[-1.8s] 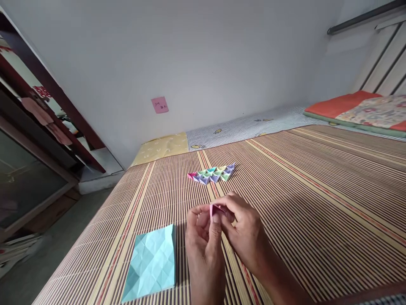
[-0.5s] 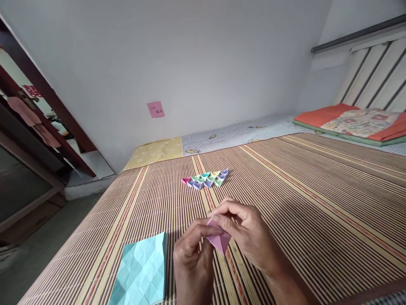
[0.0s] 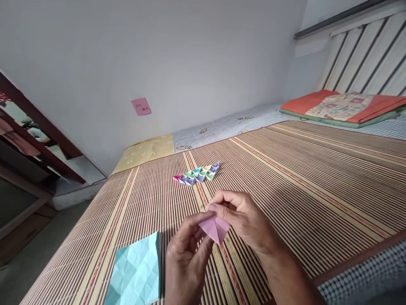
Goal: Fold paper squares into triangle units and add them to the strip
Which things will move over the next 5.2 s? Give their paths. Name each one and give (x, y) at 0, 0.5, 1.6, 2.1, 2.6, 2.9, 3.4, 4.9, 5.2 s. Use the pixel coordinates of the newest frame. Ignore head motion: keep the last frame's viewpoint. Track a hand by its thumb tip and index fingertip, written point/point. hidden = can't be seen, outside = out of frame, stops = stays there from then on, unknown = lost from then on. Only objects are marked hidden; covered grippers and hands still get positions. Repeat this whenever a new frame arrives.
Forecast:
pink origami paper: (215, 227) (203, 219) (203, 220) (197, 221) (200, 223) (201, 223) (204, 225) (210, 228) (207, 230)
left hand: (213, 232)/(212, 220) (198, 229)/(200, 224) (199, 227)/(202, 224) (194, 221)/(194, 218) (194, 219)/(193, 217) (195, 218)/(192, 213) (196, 219)/(197, 218) (209, 219)/(213, 224) (205, 218)/(210, 226)
right hand: (205, 207)/(209, 216) (203, 208)/(205, 217) (206, 207)/(198, 203) (198, 214)/(206, 226) (200, 211)/(208, 223) (203, 210)/(208, 221) (202, 214)/(207, 223) (208, 211)/(211, 221) (205, 213)/(210, 224)

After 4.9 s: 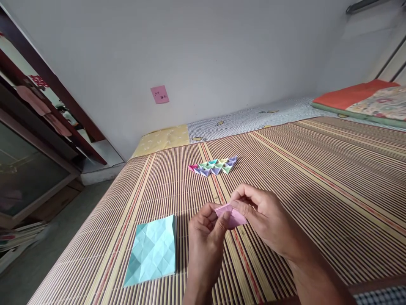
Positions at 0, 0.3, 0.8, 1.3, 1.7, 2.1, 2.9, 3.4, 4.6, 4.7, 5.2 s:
pink origami paper: (231, 216) (228, 218) (222, 213) (223, 214) (228, 219) (226, 215) (232, 204) (219, 194) (214, 202) stops
left hand: (232, 208)/(234, 214) (226, 206)/(230, 215) (216, 204)/(221, 207) (217, 205)/(225, 204) (225, 209)/(229, 205) (215, 204)/(219, 210) (222, 208)/(224, 212) (220, 205)/(216, 206) (214, 209)/(210, 203) (213, 209)/(208, 201) (209, 208)/(204, 200)
right hand: (229, 200)/(232, 210) (227, 202)/(230, 213) (226, 206)/(235, 223) (227, 208)/(232, 220) (227, 208)/(231, 221) (228, 204)/(232, 216) (223, 202)/(237, 218) (219, 204)/(220, 205) (223, 204)/(220, 212) (224, 203)/(222, 213) (226, 202)/(225, 212)

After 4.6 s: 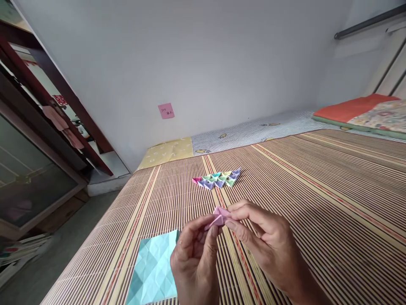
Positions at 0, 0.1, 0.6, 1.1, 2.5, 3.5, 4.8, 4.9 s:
pink origami paper: (218, 218) (218, 217) (220, 218) (221, 220) (233, 233) (224, 231) (225, 234) (227, 236)
left hand: (219, 225)/(214, 219) (218, 225)/(213, 217) (214, 224)/(209, 215) (218, 224)/(211, 218) (232, 228)/(230, 236) (220, 223)/(224, 241) (220, 223)/(221, 240) (222, 225)/(223, 240)
right hand: (228, 220)/(225, 228) (228, 220)/(226, 230) (230, 218)/(229, 229) (227, 217)/(229, 224) (231, 216)/(232, 229) (230, 226)/(230, 241) (229, 228)/(236, 245) (229, 227)/(240, 246)

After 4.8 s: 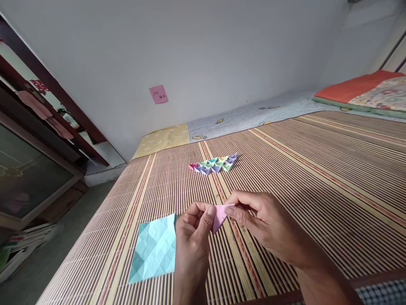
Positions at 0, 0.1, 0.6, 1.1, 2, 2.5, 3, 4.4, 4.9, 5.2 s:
pink origami paper: (219, 215) (221, 217) (228, 221) (208, 204) (215, 199) (227, 213) (221, 208) (204, 202) (209, 208) (207, 205)
left hand: (215, 205)/(216, 221) (217, 207)/(218, 221) (222, 208)/(225, 220) (203, 203)/(203, 213) (211, 204)/(212, 213) (219, 205)/(222, 217) (216, 203)/(217, 211) (203, 202)/(205, 206) (206, 208)/(206, 202) (209, 205)/(204, 202)
right hand: (223, 209)/(231, 225) (224, 208)/(234, 225) (220, 209)/(233, 225) (208, 217)/(224, 232) (212, 208)/(228, 223) (224, 192)/(236, 214) (222, 201)/(218, 203) (213, 206)/(207, 205) (220, 202)/(208, 204) (216, 204)/(207, 207)

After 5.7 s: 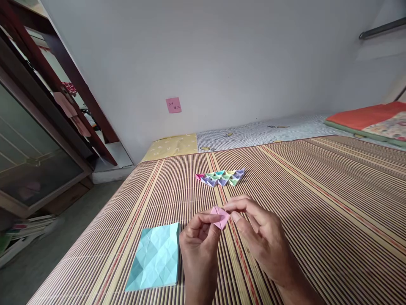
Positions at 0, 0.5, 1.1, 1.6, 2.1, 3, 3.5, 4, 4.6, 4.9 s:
left hand: (222, 218)/(220, 219) (228, 219)/(224, 222) (222, 218)/(218, 218) (220, 216)/(220, 215) (218, 216)/(216, 215) (216, 218)/(215, 217) (217, 215)/(212, 214) (215, 213)/(216, 216) (217, 215)/(218, 215) (214, 219)/(220, 218)
right hand: (234, 214)/(224, 215) (230, 211)/(229, 214) (229, 221)/(224, 220) (227, 215)/(226, 225) (221, 215)/(218, 217) (219, 213)/(220, 222) (221, 213)/(222, 223) (221, 214)/(221, 212) (224, 210)/(218, 208) (226, 209)/(217, 213)

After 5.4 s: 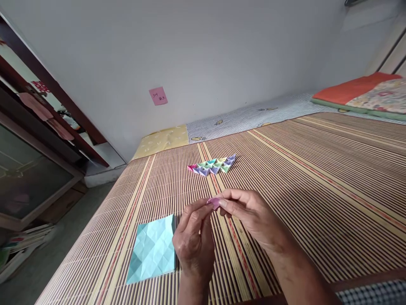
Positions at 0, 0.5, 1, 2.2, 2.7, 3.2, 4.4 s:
left hand: (207, 210)/(217, 204) (211, 212)/(216, 209) (209, 208)/(211, 208) (211, 207)/(208, 206) (209, 203)/(212, 207) (213, 205)/(216, 208) (218, 209)/(219, 208)
right hand: (216, 200)/(209, 203) (216, 201)/(216, 211) (212, 200)/(213, 213) (215, 201)/(214, 209) (215, 198)/(216, 202) (212, 200)/(212, 208) (217, 196)/(218, 203)

